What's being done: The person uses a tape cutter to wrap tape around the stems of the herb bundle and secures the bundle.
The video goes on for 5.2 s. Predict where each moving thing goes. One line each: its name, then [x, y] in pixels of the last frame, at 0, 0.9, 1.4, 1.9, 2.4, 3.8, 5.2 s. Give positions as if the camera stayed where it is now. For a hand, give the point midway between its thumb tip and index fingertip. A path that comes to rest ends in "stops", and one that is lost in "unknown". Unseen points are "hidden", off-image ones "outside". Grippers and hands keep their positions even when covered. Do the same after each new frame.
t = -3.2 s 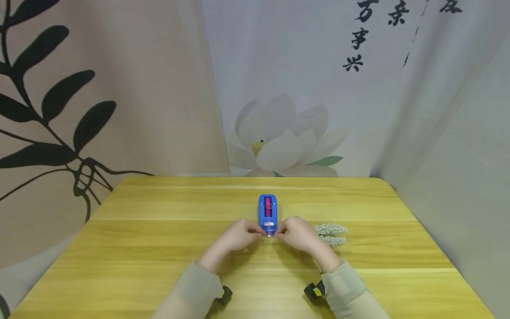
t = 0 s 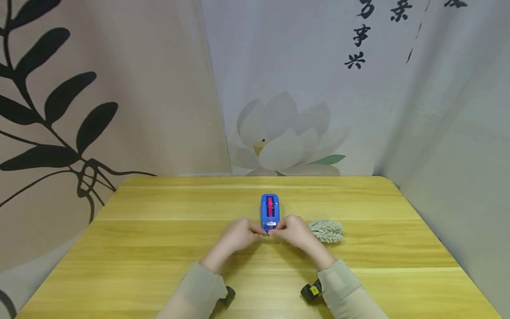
left hand: [259, 236] [257, 205] [261, 205] [261, 205] [262, 204] [253, 231] [248, 225]
right hand: [268, 234] [267, 236] [267, 237] [267, 236] [268, 241] [271, 229] [272, 225]

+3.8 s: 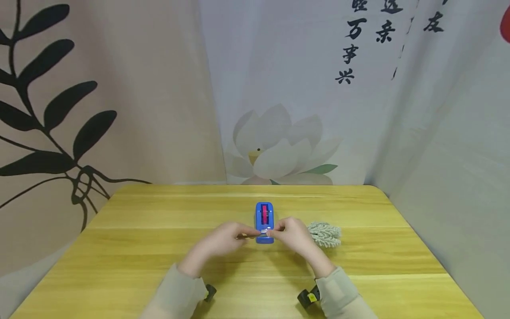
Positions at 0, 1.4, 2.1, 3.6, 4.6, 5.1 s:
pale green herb bundle: [316, 234] [315, 232] [315, 232] [317, 233] [290, 230] [291, 247]
left hand: [248, 237] [244, 231] [244, 229] [245, 230] [241, 230] [239, 250]
right hand: [266, 235] [267, 231] [265, 231] [266, 228] [286, 233] [289, 248]

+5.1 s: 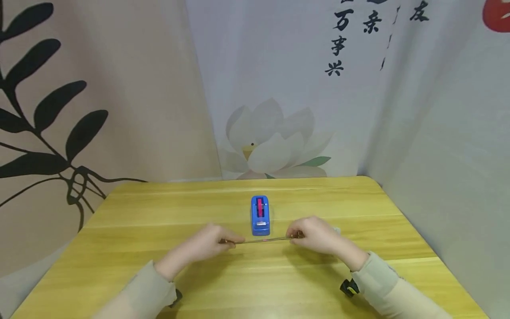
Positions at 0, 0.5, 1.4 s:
pale green herb bundle: [285, 238] [281, 250] [280, 249]
left hand: [235, 243] [226, 254] [224, 257]
right hand: [284, 239] [279, 251] [278, 251]

